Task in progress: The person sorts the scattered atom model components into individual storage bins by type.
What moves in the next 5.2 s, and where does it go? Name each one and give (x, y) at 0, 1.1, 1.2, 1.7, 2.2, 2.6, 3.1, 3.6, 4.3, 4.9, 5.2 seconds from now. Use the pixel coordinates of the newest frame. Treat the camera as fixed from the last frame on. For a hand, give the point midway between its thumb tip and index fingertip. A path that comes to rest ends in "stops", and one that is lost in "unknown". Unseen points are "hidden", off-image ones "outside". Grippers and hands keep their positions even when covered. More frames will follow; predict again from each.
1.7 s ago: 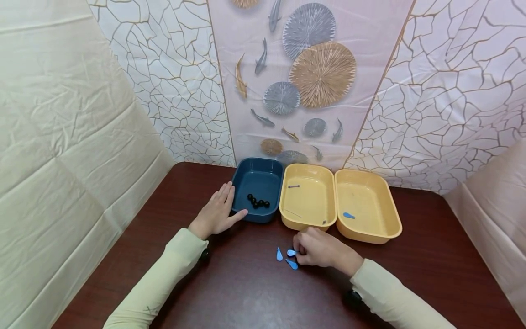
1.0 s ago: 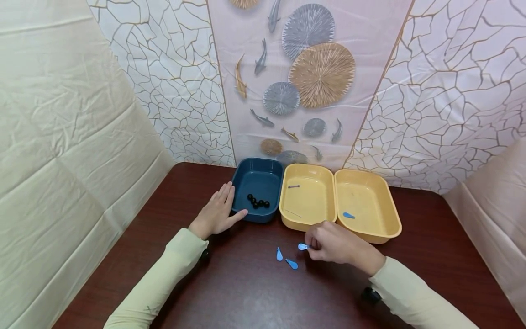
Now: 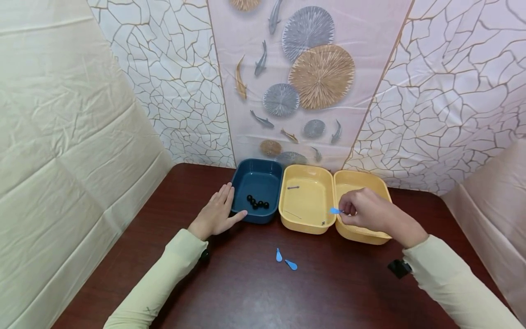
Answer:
blue teardrop-shaped plastic piece: (334, 211) (357, 206) (357, 208) (356, 214) stops
right hand: (346, 214) (366, 210) (365, 211) (365, 211) (363, 206) (349, 209) (328, 222) (310, 238) (297, 259) (298, 266) (299, 265)

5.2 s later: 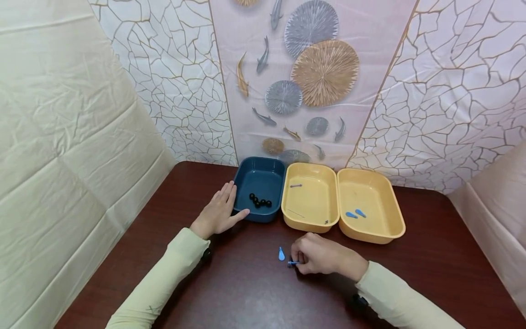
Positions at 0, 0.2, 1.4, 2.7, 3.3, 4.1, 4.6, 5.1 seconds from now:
blue teardrop-shaped plastic piece: (294, 262) (297, 256) (344, 203) (366, 222) stops
right hand: (302, 264) (306, 258) (352, 207) (369, 213) (348, 205) (306, 231) (292, 245) (285, 251)

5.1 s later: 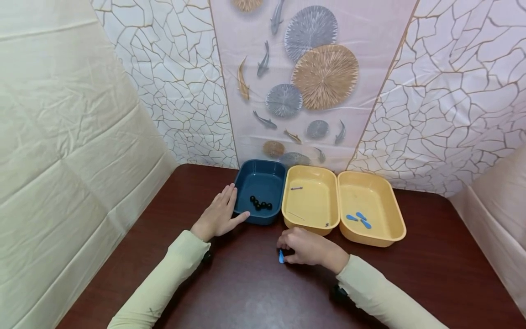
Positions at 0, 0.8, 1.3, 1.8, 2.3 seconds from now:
blue teardrop-shaped plastic piece: (281, 257) (284, 259) (297, 256) (320, 237) (350, 210)
right hand: (285, 253) (292, 260) (306, 258) (329, 239) (358, 214)

